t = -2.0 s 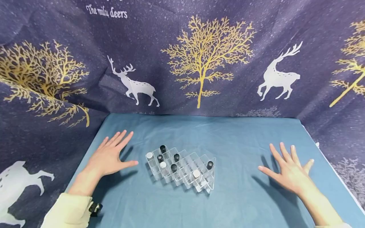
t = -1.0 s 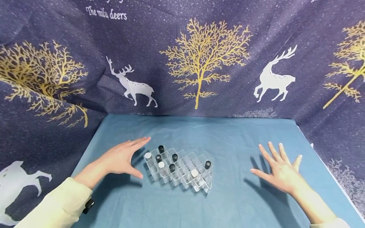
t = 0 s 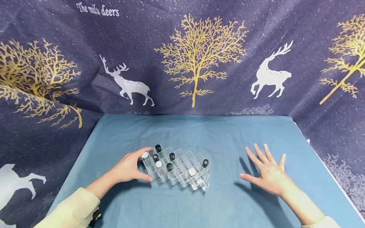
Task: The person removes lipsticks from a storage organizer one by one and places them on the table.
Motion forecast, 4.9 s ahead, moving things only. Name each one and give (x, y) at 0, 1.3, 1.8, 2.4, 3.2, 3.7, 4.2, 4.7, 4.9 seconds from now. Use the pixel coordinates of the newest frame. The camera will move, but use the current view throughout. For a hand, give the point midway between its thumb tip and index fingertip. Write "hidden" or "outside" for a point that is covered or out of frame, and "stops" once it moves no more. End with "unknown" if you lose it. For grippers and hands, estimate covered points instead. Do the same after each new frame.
clear plastic lipstick organizer: (177, 169) (183, 166) (191, 159) (197, 153) (202, 147) (203, 147) (203, 144) stops
silver lipstick with white top: (147, 159) (153, 160) (161, 154) (168, 148) (174, 142) stops
black lipstick: (159, 149) (164, 148) (172, 143) (178, 138) (183, 132) stops
black lipstick with marked top: (156, 158) (162, 157) (172, 151) (178, 146) (184, 140) stops
left hand: (152, 164) (158, 165) (168, 158) (174, 153) (179, 146) stops
right hand: (243, 161) (228, 163) (232, 161) (233, 157) (234, 152) (233, 147) (232, 143) stops

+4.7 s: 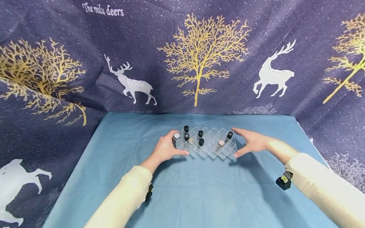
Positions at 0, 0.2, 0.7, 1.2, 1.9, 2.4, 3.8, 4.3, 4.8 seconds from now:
left hand: (183, 143) (183, 143) (183, 142) (184, 142) (183, 142) (184, 142) (183, 140) (176, 135) (175, 129)

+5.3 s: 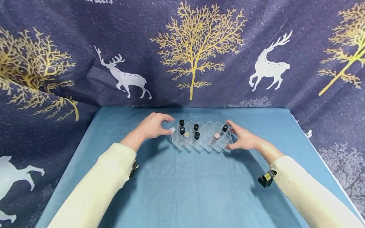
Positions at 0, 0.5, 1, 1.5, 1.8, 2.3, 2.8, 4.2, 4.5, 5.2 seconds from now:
silver lipstick with white top: (173, 133) (173, 133) (173, 133) (174, 133) (173, 132) (172, 128) (166, 128) (161, 159) stops
left hand: (173, 127) (173, 130) (173, 131) (173, 131) (173, 130) (171, 124) (165, 124) (160, 157) stops

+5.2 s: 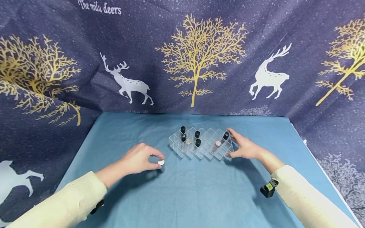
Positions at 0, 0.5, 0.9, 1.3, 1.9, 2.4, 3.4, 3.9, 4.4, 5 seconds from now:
left hand: (162, 164) (167, 154) (171, 142) (175, 134) (179, 129) (181, 128) (183, 130) (184, 129) (183, 127) (180, 127)

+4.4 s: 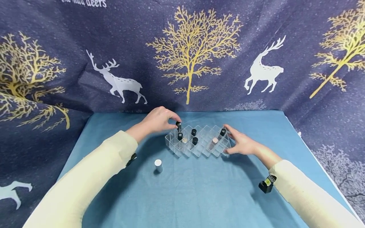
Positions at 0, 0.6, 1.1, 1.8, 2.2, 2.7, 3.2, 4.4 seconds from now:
black lipstick: (179, 126) (176, 127) (174, 140) (173, 159) (172, 164) stops
left hand: (178, 126) (175, 126) (174, 139) (173, 157) (172, 163) (172, 163) (173, 164) (176, 138)

